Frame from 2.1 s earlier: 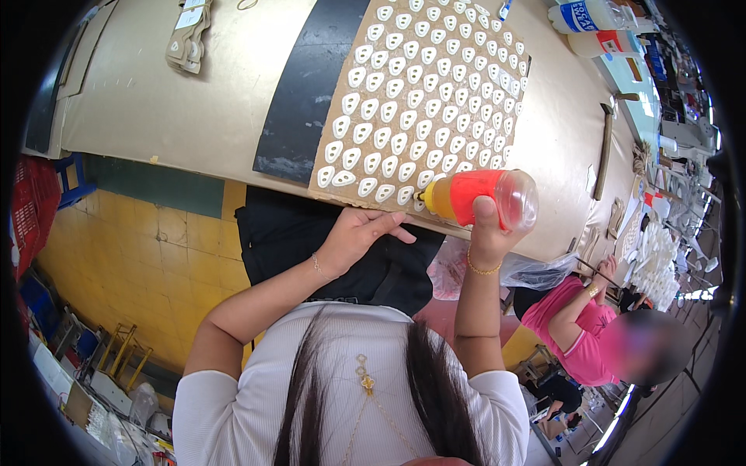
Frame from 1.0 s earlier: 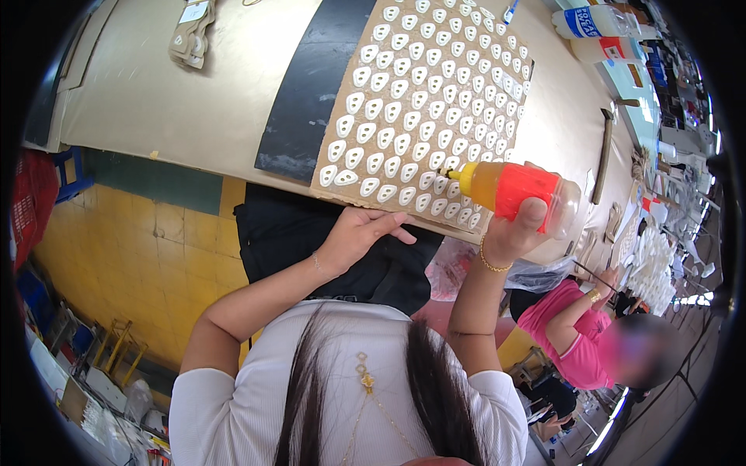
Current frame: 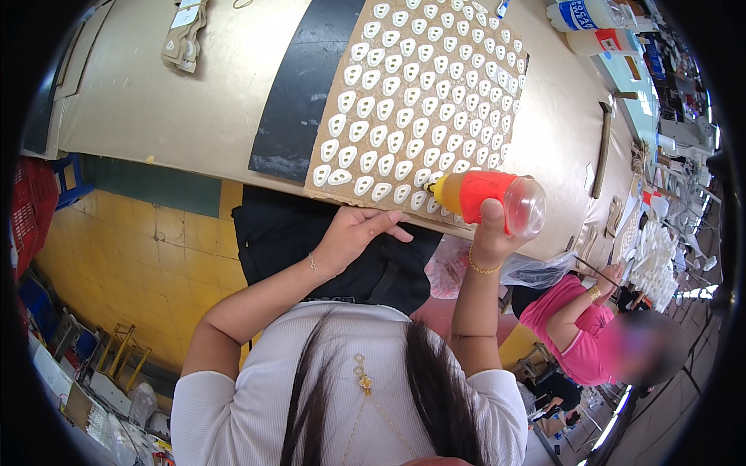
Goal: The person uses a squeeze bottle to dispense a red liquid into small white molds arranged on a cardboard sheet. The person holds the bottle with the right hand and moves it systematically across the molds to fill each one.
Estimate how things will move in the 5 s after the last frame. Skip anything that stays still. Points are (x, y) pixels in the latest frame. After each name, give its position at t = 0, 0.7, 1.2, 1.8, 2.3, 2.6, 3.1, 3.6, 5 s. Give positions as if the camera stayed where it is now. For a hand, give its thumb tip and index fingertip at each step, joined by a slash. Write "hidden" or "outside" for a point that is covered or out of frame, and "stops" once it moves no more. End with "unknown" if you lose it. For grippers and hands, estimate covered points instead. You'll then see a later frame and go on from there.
squeeze bottle with red label and yellow nozzle: (487, 198) (483, 197) (487, 202) (473, 223) (504, 199) (496, 191) (504, 194) (493, 208) (496, 224)
right hand: (479, 197)/(501, 184) (471, 194)/(494, 179) (477, 197)/(500, 188) (461, 232)/(485, 201) (501, 203)/(524, 183) (489, 188)/(512, 177) (497, 188)/(518, 181) (485, 207)/(506, 194) (490, 224)/(508, 212)

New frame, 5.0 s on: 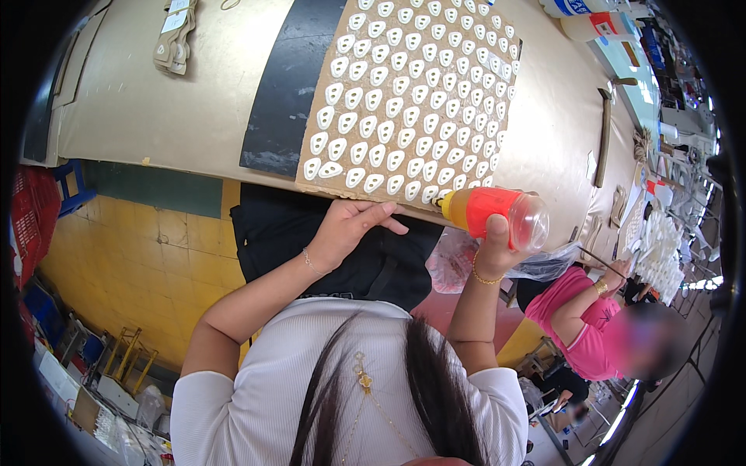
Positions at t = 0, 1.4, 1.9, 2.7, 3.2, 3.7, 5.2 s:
squeeze bottle with red label and yellow nozzle: (493, 213) (516, 187) (501, 203) (504, 204) (509, 216) (498, 226) (518, 190)
right hand: (486, 212)/(506, 201) (509, 180)/(529, 173) (496, 201)/(517, 191) (500, 203)/(521, 190) (507, 215)/(525, 203) (492, 228)/(513, 213) (508, 188)/(531, 174)

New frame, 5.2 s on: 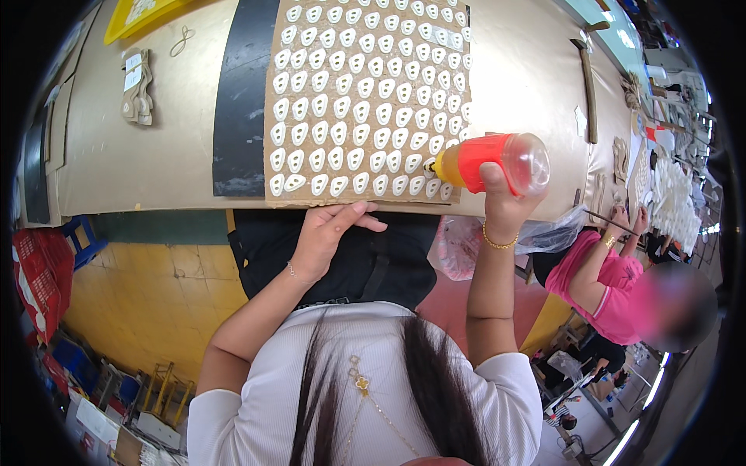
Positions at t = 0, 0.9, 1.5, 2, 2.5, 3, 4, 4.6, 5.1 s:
squeeze bottle with red label and yellow nozzle: (490, 162) (492, 184) (578, 178) (503, 180) (501, 182) (489, 209) (514, 187) (539, 151) (499, 128)
right hand: (476, 161)/(503, 141) (479, 180)/(503, 170) (619, 212)/(597, 153) (501, 177)/(521, 159) (489, 177)/(510, 166) (473, 208)/(497, 194) (527, 189)/(539, 169) (574, 157)/(568, 131) (487, 122)/(507, 106)

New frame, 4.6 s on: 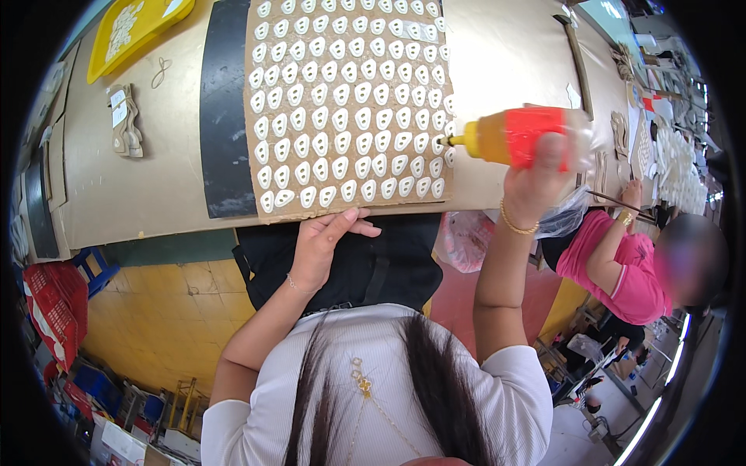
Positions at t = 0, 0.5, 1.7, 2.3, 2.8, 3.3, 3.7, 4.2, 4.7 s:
squeeze bottle with red label and yellow nozzle: (528, 137) (481, 119) (482, 133) (461, 149) (468, 129) (487, 108) (478, 106) (461, 111) (488, 99)
right hand: (565, 140)/(557, 113) (468, 114)/(489, 94) (464, 131)/(493, 114) (440, 152)/(470, 134) (446, 125)/(476, 111) (474, 101)/(500, 88) (471, 96)/(491, 86) (439, 107)/(471, 90) (473, 88)/(497, 77)

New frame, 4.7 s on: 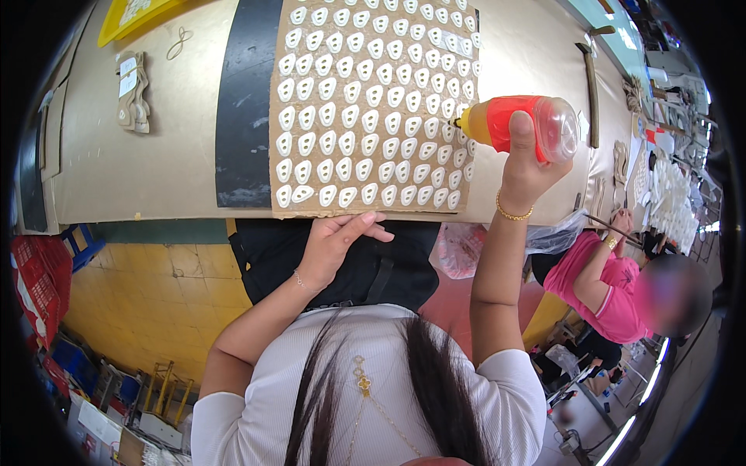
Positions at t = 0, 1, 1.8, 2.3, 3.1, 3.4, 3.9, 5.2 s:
squeeze bottle with red label and yellow nozzle: (518, 125) (511, 150) (506, 101) (516, 111) (507, 93) (504, 110) (491, 94) (475, 103)
right hand: (506, 113)/(528, 104) (500, 142)/(523, 132) (493, 89)/(516, 84) (510, 99)/(526, 93) (503, 81)/(515, 75) (496, 98)/(514, 91) (475, 82)/(501, 74) (458, 93)/(485, 81)

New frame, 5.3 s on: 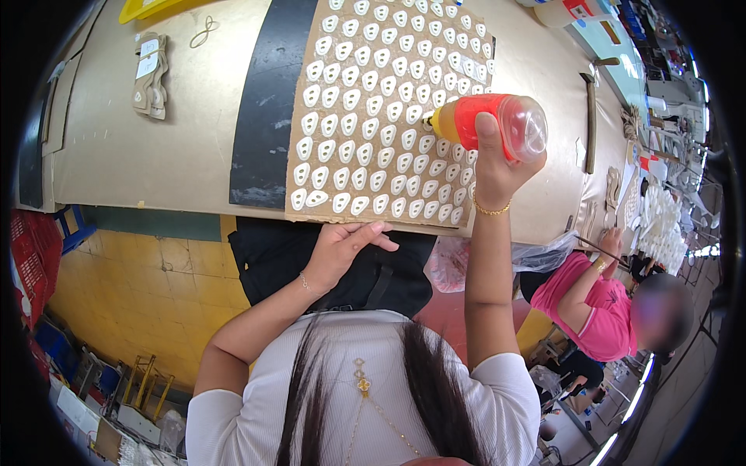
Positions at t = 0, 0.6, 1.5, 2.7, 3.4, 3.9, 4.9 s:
squeeze bottle with red label and yellow nozzle: (487, 123) (492, 108) (471, 122) (471, 117) (472, 152) (474, 132) (470, 172)
right hand: (472, 114)/(498, 103) (481, 94)/(502, 87) (447, 115)/(478, 102) (457, 107)/(479, 94) (453, 148)/(479, 134) (447, 127)/(478, 110) (449, 170)/(475, 157)

